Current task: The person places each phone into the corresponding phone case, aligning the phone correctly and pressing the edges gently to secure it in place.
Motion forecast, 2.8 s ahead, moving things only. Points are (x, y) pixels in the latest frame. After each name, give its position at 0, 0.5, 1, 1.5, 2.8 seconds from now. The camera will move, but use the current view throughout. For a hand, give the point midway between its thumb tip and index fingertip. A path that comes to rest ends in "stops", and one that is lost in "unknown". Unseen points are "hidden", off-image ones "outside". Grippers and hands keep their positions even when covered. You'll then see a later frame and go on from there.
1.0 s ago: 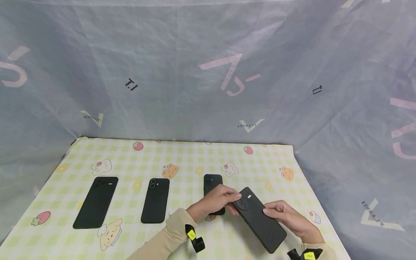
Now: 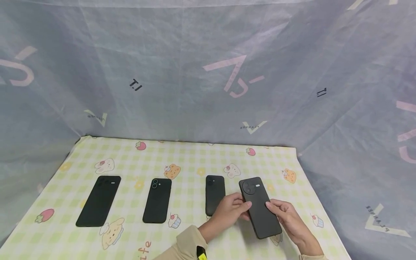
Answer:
black cased phone with round camera module: (260, 207) (264, 207) (263, 198) (261, 193) (260, 198)
left hand: (252, 203) (257, 203) (259, 198) (258, 195) (254, 198)
right hand: (264, 206) (267, 206) (271, 196) (270, 192) (267, 199)

